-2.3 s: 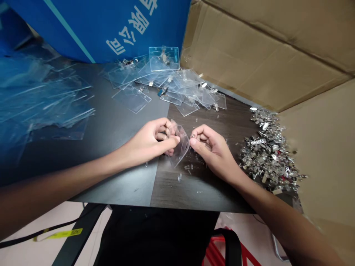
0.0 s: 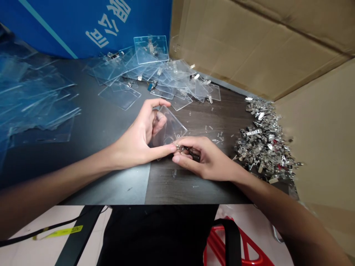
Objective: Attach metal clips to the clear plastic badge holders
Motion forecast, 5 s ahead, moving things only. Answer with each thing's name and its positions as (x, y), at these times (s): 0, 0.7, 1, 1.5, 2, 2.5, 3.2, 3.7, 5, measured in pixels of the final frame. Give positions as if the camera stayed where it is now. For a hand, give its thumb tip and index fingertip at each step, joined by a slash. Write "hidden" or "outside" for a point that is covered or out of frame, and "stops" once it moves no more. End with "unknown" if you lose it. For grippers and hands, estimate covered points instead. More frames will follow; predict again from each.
clear plastic badge holder: (169, 132) (169, 138) (169, 136) (167, 131) (167, 134) (142, 82) (103, 62) hidden hidden
silver metal clip: (182, 149) (183, 145) (183, 143) (184, 141) (182, 140) (141, 63) hidden hidden hidden
left hand: (178, 151)/(171, 107) (180, 145)/(174, 122) (181, 144)/(172, 119) (182, 142)/(168, 118) (174, 136)/(169, 124) (140, 78)/(132, 74) (120, 63)/(115, 62) (78, 92)/(63, 81) (88, 70)/(92, 74)
right hand: (168, 165)/(179, 163) (178, 157)/(176, 155) (178, 154)/(174, 154) (178, 145)/(177, 154) (180, 141)/(175, 152) (188, 127)/(181, 116) (190, 128)/(179, 121) (233, 132)/(235, 124) (242, 129)/(238, 122)

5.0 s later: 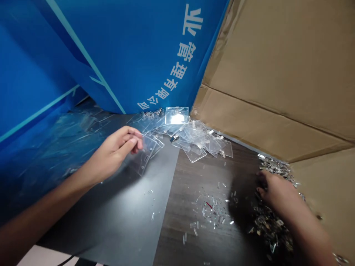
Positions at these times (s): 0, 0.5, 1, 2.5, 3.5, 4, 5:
clear plastic badge holder: (143, 154) (166, 182) (163, 188) (179, 181) (181, 182) (182, 179) (183, 179)
silver metal clip: hidden hidden hidden hidden hidden (244, 207) (192, 188)
left hand: (140, 140)/(141, 139) (171, 179)/(177, 151) (168, 180)/(181, 161) (183, 171)/(180, 161) (187, 177)/(183, 164) (187, 176)/(183, 163) (187, 176)/(185, 161)
right hand: (261, 186)/(255, 176) (261, 181)/(258, 173) (258, 178)/(257, 179) (232, 174)/(231, 171) outside (244, 202)/(243, 205) (185, 195)/(186, 188)

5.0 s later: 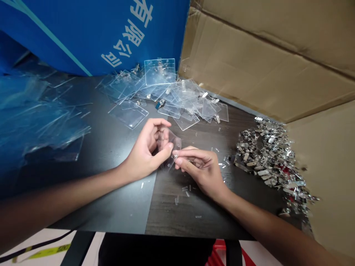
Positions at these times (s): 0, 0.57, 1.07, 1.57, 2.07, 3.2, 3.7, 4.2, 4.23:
clear plastic badge holder: (169, 149) (171, 156) (168, 154) (168, 152) (169, 156) (120, 86) (124, 89) stops
silver metal clip: (179, 156) (188, 163) (184, 163) (184, 164) (187, 163) hidden hidden hidden hidden
left hand: (174, 144)/(170, 127) (174, 161)/(177, 135) (178, 165)/(172, 130) (181, 162)/(169, 130) (181, 165)/(167, 131) (125, 95)/(115, 79) (98, 94)/(81, 85) (79, 106)/(73, 104) (77, 104)/(71, 103)
right hand: (170, 164)/(172, 156) (174, 171)/(178, 160) (178, 169)/(179, 157) (177, 173)/(180, 160) (181, 168)/(180, 163) (190, 150)/(193, 140) (245, 142)/(250, 138) (244, 143)/(236, 141) (243, 143)/(235, 142)

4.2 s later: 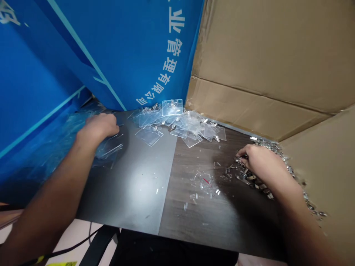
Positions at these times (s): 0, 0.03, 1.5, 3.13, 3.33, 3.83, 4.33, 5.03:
clear plastic badge holder: hidden hidden (188, 154) hidden (182, 165) (180, 164) (183, 169) (184, 172)
silver metal clip: hidden hidden (200, 171) (194, 176) (196, 175) (193, 174) stops
left hand: (120, 129)/(116, 128) (119, 128)/(115, 128) (186, 159)/(173, 157) unknown
right hand: (244, 158)/(237, 157) (243, 158)/(237, 158) (196, 165)/(195, 168) (193, 173)/(183, 174) (194, 170)/(185, 176) (190, 172)/(188, 173) (188, 178)/(193, 179) (185, 184)/(191, 181)

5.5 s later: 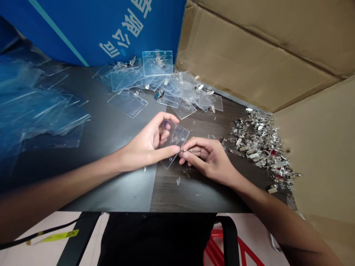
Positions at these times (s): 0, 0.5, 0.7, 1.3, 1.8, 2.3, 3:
left hand: (183, 150)/(179, 125) (183, 148)/(176, 121) (183, 148)/(176, 121) (183, 147)/(176, 122) (184, 151)/(177, 124) (183, 147)/(176, 122) (184, 145)/(180, 143)
right hand: (176, 162)/(181, 154) (178, 163)/(177, 153) (178, 163)/(177, 153) (178, 158)/(178, 154) (184, 152)/(181, 154) (186, 146)/(180, 149) (181, 148)/(179, 140)

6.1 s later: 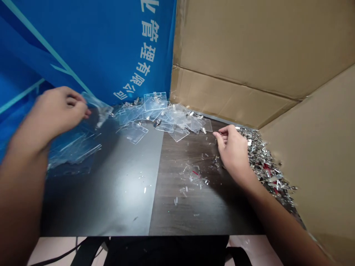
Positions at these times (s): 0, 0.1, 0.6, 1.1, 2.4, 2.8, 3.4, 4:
clear plastic badge holder: (97, 109) (119, 117) (166, 152) (169, 161) (171, 166) (168, 164) (164, 156) (171, 169)
silver metal clip: (223, 134) (217, 136) (192, 153) (194, 159) (192, 172) (192, 170) (187, 165) (181, 168)
left hand: (87, 111)/(85, 105) (115, 120)/(113, 113) (173, 160)/(171, 144) (172, 163)/(163, 169) (169, 171)/(177, 151) (172, 166)/(172, 151) (177, 156)/(175, 147) (179, 163)/(172, 157)
right hand: (215, 134)/(216, 134) (212, 135)/(211, 135) (187, 155)/(184, 150) (188, 158)/(185, 161) (180, 176)/(181, 180) (180, 171)/(178, 175) (185, 164)/(177, 169) (179, 168)/(179, 180)

